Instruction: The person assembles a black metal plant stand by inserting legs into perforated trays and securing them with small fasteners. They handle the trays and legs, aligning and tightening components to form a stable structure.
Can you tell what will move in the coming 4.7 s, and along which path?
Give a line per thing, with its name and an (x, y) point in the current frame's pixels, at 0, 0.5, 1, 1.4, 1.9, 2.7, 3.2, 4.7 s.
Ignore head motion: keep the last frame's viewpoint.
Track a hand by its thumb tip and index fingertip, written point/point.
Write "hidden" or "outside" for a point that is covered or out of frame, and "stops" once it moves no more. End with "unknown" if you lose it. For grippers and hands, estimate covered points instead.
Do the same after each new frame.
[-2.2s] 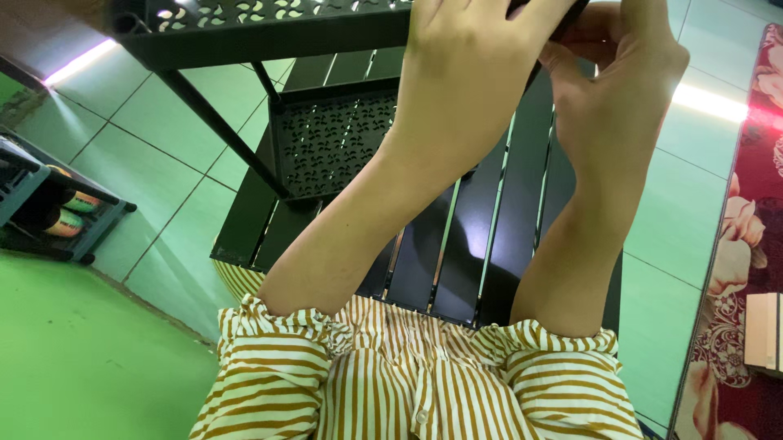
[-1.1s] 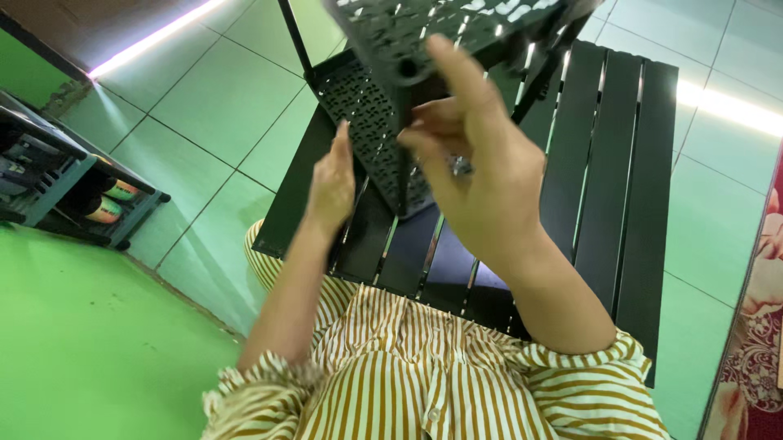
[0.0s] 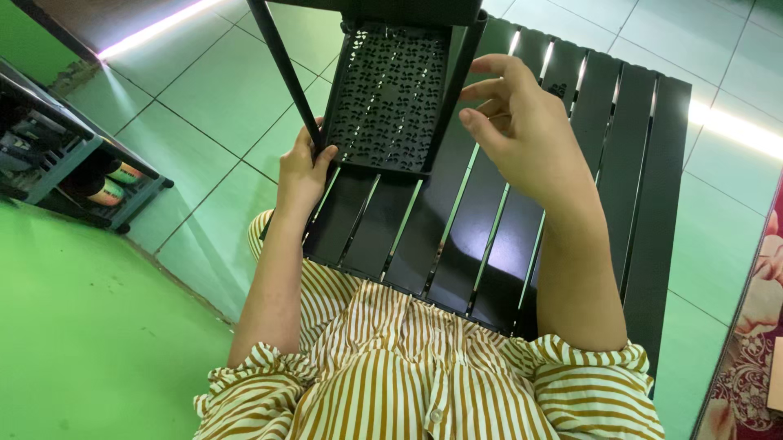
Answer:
black two-tier plant stand: (385, 73) (399, 75) (418, 83) (418, 85) (417, 87) (425, 88) (381, 72) (405, 36)
left hand: (332, 148)/(316, 120) (382, 69)/outside unknown
right hand: (467, 112)/(478, 68) (465, 36)/(483, 7) (452, 36)/(483, 4) (447, 34)/(481, 5) (449, 41)/(477, 12) (457, 46)/(468, 18) (460, 49)/outside (480, 76)/(496, 93)

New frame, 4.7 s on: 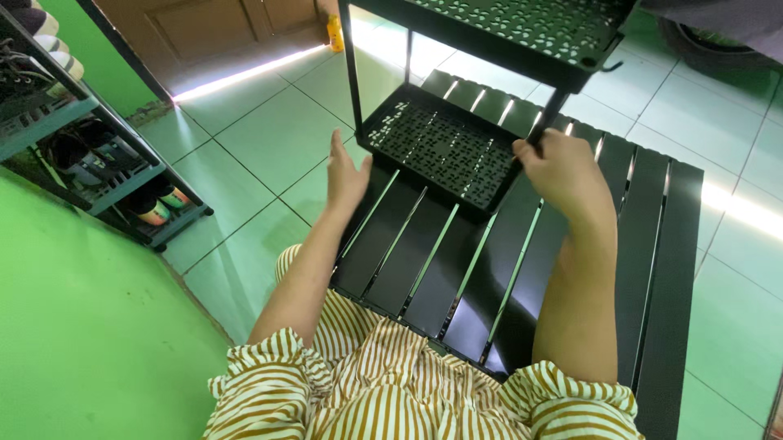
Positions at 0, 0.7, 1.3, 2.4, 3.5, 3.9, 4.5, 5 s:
black two-tier plant stand: (453, 104) (468, 114) (464, 117) (460, 119) stops
left hand: (368, 153)/(336, 126) (459, 91)/(472, 56) (454, 89)/(475, 63) (457, 91)/(476, 65) (456, 94)/(473, 66) (456, 96)/(470, 68) (454, 100)/(467, 69) (453, 102)/(467, 72)
right hand: (517, 144)/(531, 159) (470, 123)/(481, 107) (465, 121)/(467, 114) (463, 120)/(465, 115) (471, 116)/(474, 92) (472, 110)/(476, 91) (467, 122)/(476, 116) (468, 121)/(494, 96)

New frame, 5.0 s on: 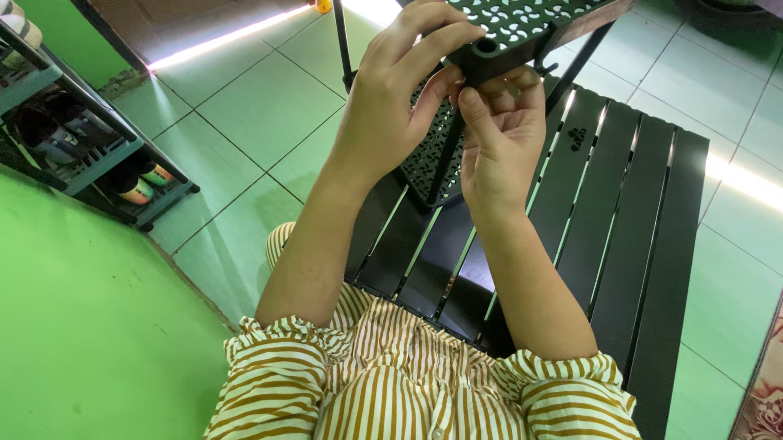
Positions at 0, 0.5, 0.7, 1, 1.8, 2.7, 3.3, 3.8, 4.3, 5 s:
black two-tier plant stand: (455, 95) (453, 98) (469, 92) (471, 88) (482, 88) (484, 86) (488, 86) (485, 86) (482, 84) (475, 91)
left hand: (451, 72)/(468, 37) (452, 77)/(472, 33) (466, 90)/(474, 33) (487, 98)/(483, 38) (486, 94)/(484, 42) (480, 93)/(484, 38) (485, 94)/(483, 45) (484, 92)/(480, 38) (483, 96)/(468, 30) (436, 104)/(406, 36)
right hand: (468, 94)/(497, 65) (465, 93)/(519, 61) (493, 104)/(611, 83) (610, 64)/(713, 21) (614, 25)/outside (620, 17)/outside (608, 20)/outside (596, 33)/outside (622, 62)/outside (617, 86)/(661, 19)

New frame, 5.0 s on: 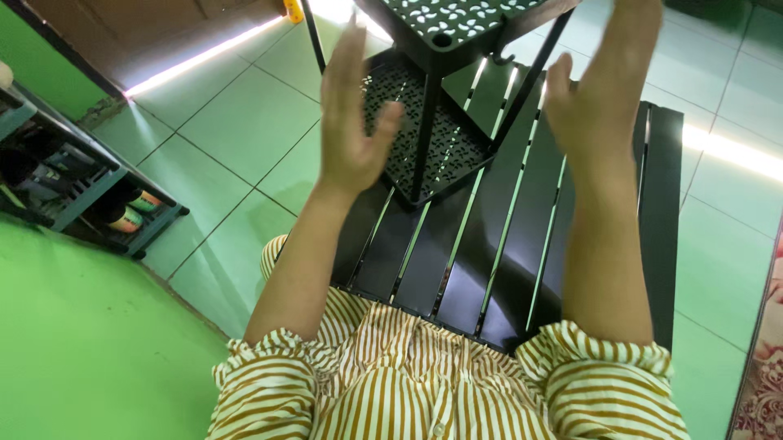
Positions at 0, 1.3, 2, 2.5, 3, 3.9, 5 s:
black two-tier plant stand: (438, 86) (424, 94) (419, 110) (420, 118) (418, 109) (416, 108) (409, 121)
small black fastener cap: hidden hidden hidden hidden (554, 144) (583, 124) (280, 34)
left hand: (402, 102)/(366, 39) (277, 140)/(257, 125) (353, 192)/(332, 174) (349, 197)/(337, 176) (346, 197)/(332, 170) (348, 196)/(334, 172) (352, 200)/(338, 179)
right hand: (577, 69)/outside (492, 164)/(504, 156) (564, 154)/(569, 138) (558, 144)/(558, 127) (553, 147)/(553, 139) (586, 122)/(584, 118) (287, 39)/(275, 23)

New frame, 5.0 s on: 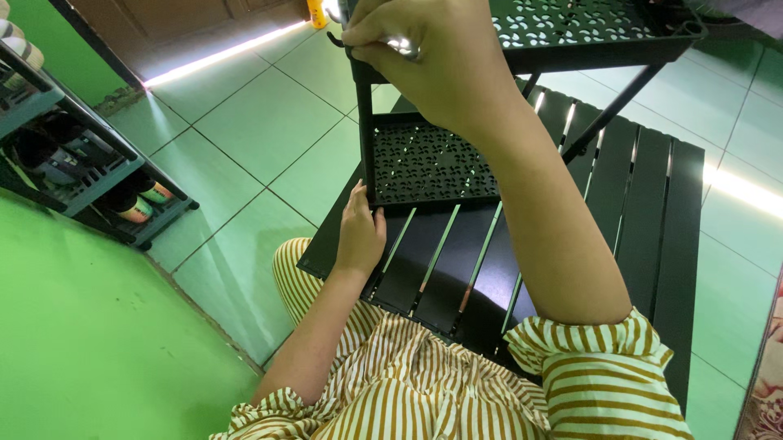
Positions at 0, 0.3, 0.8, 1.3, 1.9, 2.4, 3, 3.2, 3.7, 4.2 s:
black two-tier plant stand: (447, 134) (443, 136) (441, 142) (440, 144) (435, 152) (458, 124) stops
small black fastener cap: hidden hidden hidden hidden hidden hidden (588, 146) (591, 148) (645, 109) hidden
right hand: (363, 48)/(358, 32) (375, 43)/(360, 37) (395, 43)/(369, 45) (390, 53)/(365, 47) (409, 75)/(368, 43) (680, 111)/(670, 93) (578, 147)/(592, 142) (583, 146)/(590, 145) (646, 107)/(650, 106) (722, 44)/(721, 42)

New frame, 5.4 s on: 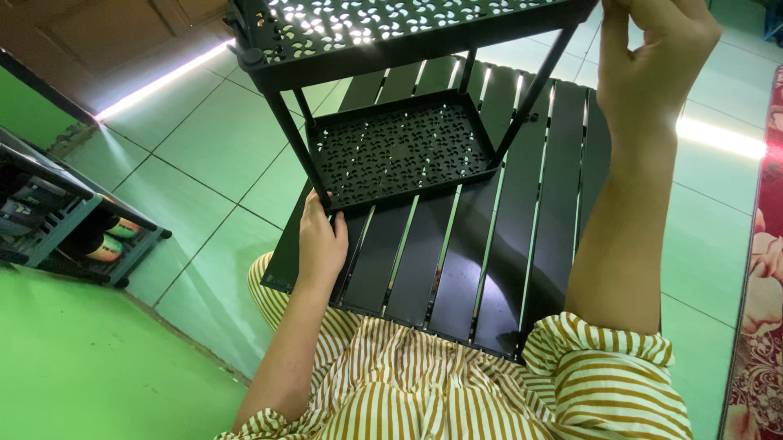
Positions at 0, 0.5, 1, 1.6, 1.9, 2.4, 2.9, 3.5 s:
right hand: (615, 2)/(605, 6) (611, 7)/outside (619, 7)/outside (623, 26)/(601, 13) (616, 31)/(594, 11) (586, 75)/(580, 63) (547, 113)/(539, 102) (545, 120)/(543, 113)

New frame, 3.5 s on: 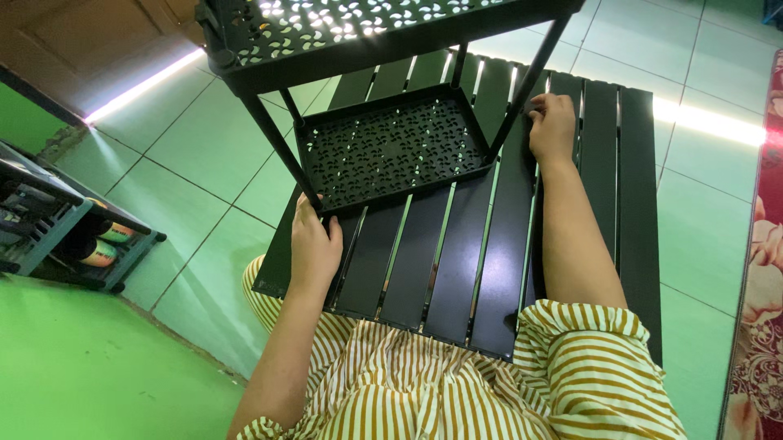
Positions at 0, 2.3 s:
left hand: (332, 216)/(315, 192) (315, 214)/(305, 198)

